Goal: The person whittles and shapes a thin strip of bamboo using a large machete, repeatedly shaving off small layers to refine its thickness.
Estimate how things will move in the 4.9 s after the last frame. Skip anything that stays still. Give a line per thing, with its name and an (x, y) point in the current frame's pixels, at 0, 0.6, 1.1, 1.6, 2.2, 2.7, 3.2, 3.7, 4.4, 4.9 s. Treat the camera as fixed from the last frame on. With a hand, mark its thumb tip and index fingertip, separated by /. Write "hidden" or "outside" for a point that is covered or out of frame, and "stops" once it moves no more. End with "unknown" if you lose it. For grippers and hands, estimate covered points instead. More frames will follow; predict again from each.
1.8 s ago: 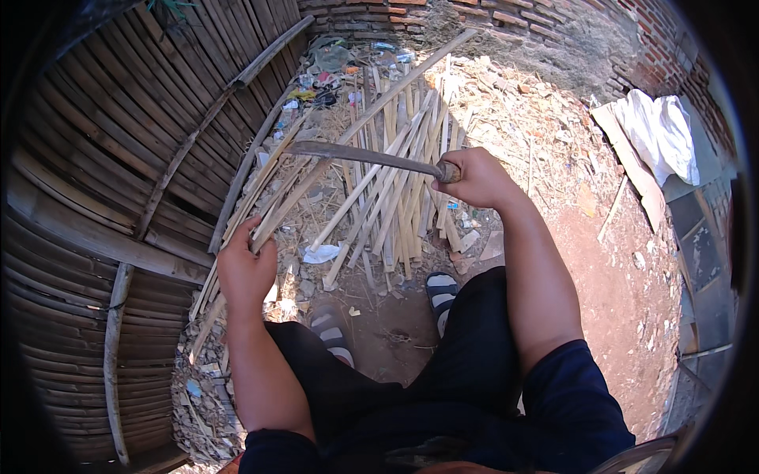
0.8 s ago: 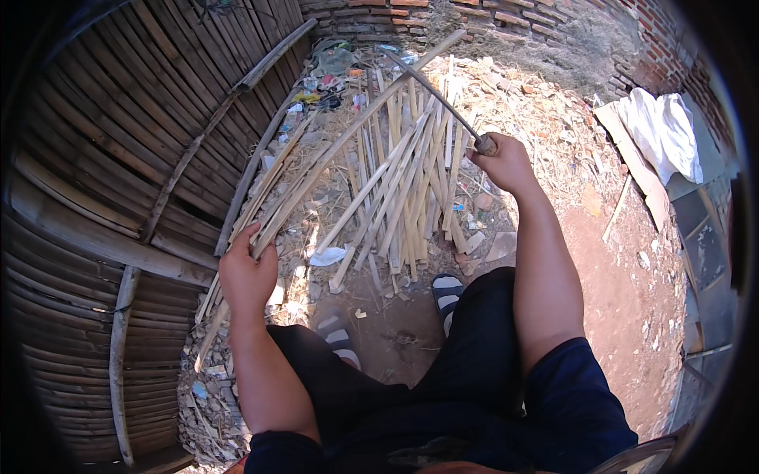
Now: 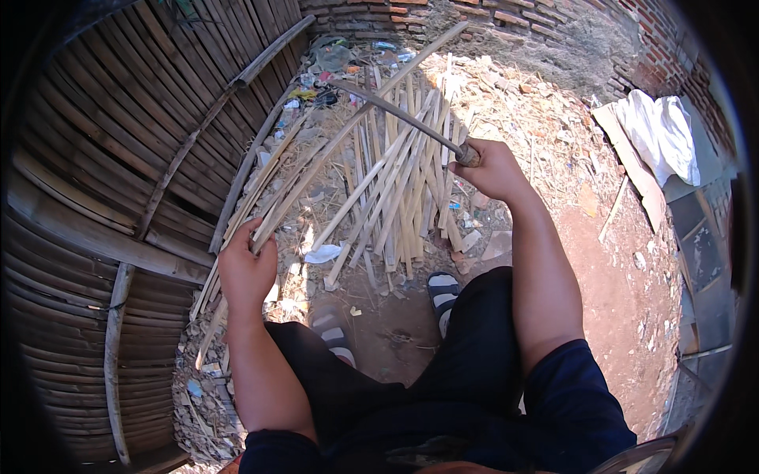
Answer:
machete: (406, 117) (449, 91) (355, 162) (342, 204) (353, 182) (403, 115) (410, 101) (350, 183) (372, 140) (343, 195)
right hand: (450, 171)/(460, 162) (464, 155)/(473, 151) (425, 187)/(433, 174) (417, 211)/(423, 193) (423, 199)/(431, 184) (446, 170)/(459, 164) (443, 168)/(453, 160) (420, 198)/(427, 179) (430, 180)/(441, 170) (419, 203)/(425, 185)

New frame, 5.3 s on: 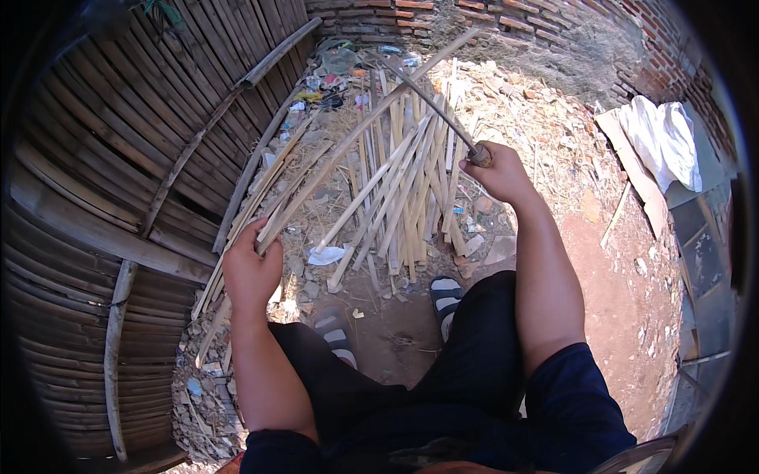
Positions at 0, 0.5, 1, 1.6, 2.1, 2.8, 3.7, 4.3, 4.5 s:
machete: (431, 102) (415, 109) (346, 196) (344, 204) (363, 172) (350, 193) (393, 127) (364, 151) (408, 115)
right hand: (458, 169)/(469, 162) (445, 171)/(458, 163) (422, 206)/(426, 189) (421, 211)/(424, 192) (428, 198)/(436, 184) (421, 205)/(432, 191) (437, 180)/(445, 169) (428, 184)/(439, 174) (447, 173)/(459, 168)

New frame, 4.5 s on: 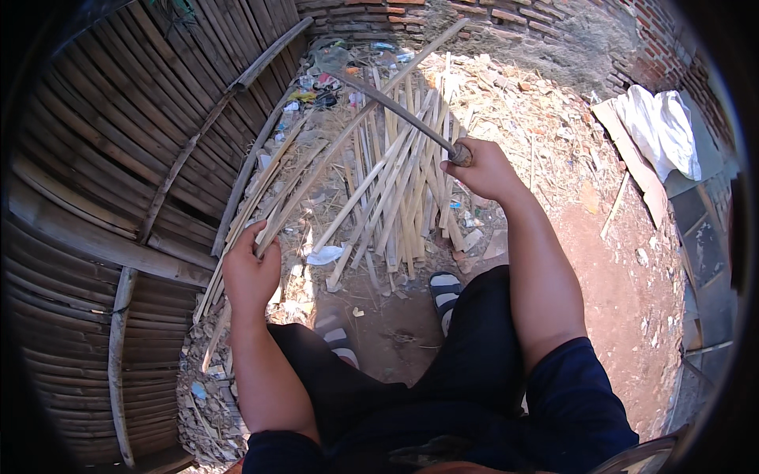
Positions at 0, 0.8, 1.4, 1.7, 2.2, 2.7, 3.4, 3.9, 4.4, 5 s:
machete: (401, 111) (347, 187) (356, 166) (362, 145) (331, 209) (364, 155) (348, 176) (411, 101) (423, 95) (413, 101)
right hand: (442, 168)/(454, 163) (420, 197)/(428, 185) (426, 194)/(431, 177) (426, 182)/(433, 168) (410, 212)/(412, 193) (429, 187)/(437, 173) (416, 197)/(425, 181) (445, 162)/(458, 155) stops

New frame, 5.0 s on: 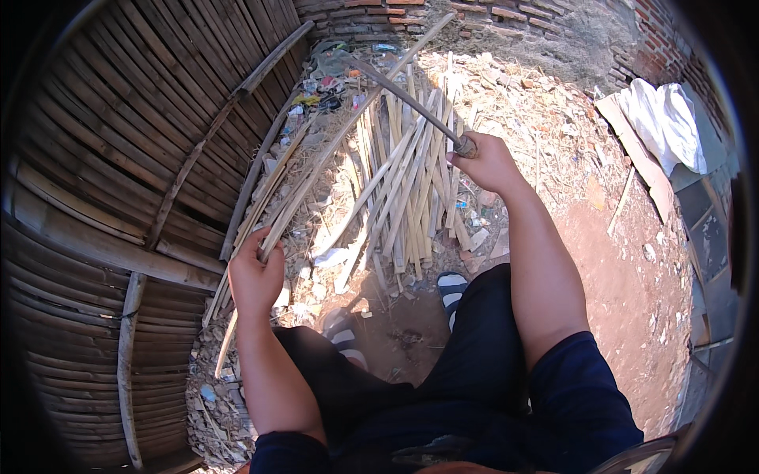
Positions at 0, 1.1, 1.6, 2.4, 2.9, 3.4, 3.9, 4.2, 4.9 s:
machete: (414, 103) (346, 190) (367, 163) (346, 194) (361, 167) (390, 128) (409, 109) (345, 192) (339, 197)
left hand: (278, 245)/(265, 231) (280, 246)/(268, 232) (281, 243)/(270, 231) (282, 245)/(269, 230) (284, 245)/(270, 230) (286, 246)/(275, 234) (283, 246)/(271, 234) (292, 246)/(280, 234) (290, 245)/(279, 233)
right hand: (447, 162)/(456, 154) (419, 194)/(426, 179) (431, 188)/(442, 177) (420, 200)/(426, 185) (428, 190)/(436, 176) (439, 177)/(449, 166) (442, 168)/(453, 160) (416, 205)/(422, 189) (413, 210)/(415, 193)

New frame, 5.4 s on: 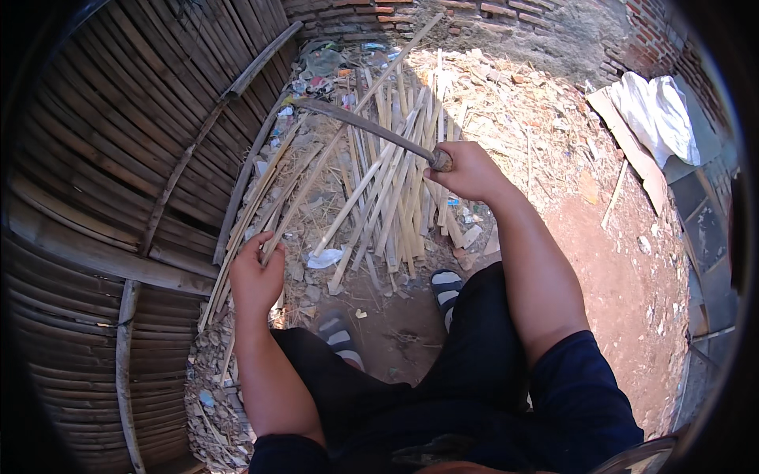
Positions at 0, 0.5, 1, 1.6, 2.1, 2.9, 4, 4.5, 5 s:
machete: (375, 128) (400, 109) (335, 178) (323, 201) (332, 193) (322, 215) (387, 117) (395, 110) (322, 198)
right hand: (426, 176)/(437, 163) (433, 165)/(445, 156) (409, 190)/(419, 175) (402, 202)/(406, 187) (407, 202)/(412, 186) (399, 208)/(402, 192) (432, 167)/(442, 158) (433, 165)/(442, 157) (402, 199)/(404, 184)

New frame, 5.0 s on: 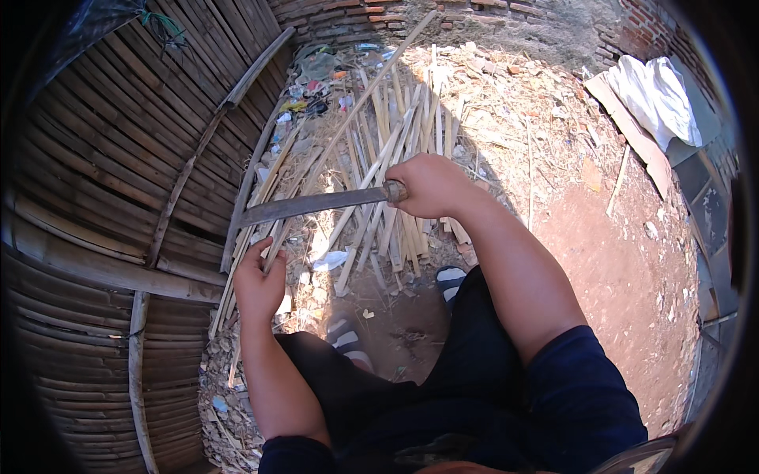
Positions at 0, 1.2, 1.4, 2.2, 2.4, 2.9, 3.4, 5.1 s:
machete: (321, 201) (323, 208) (344, 152) (404, 98) (348, 158) (417, 87) (334, 195) (354, 173)
long thin bamboo strip: (320, 166) (325, 167) (326, 166) (334, 173) (335, 169) (328, 166) (332, 163) (322, 167)
left hand: (282, 254)/(268, 242) (288, 253)/(278, 243) (284, 255)/(275, 243) (291, 256)/(283, 248) (296, 253)/(290, 246) (291, 254)/(285, 245) (290, 258)/(284, 246) (285, 256)/(277, 246)
right hand: (400, 198)/(402, 182) (402, 202)/(405, 188) (415, 177)/(419, 163) (438, 153)/(450, 146) (416, 185)/(422, 171) (450, 149)/(461, 142) (412, 195)/(417, 182) (420, 192)/(428, 178)

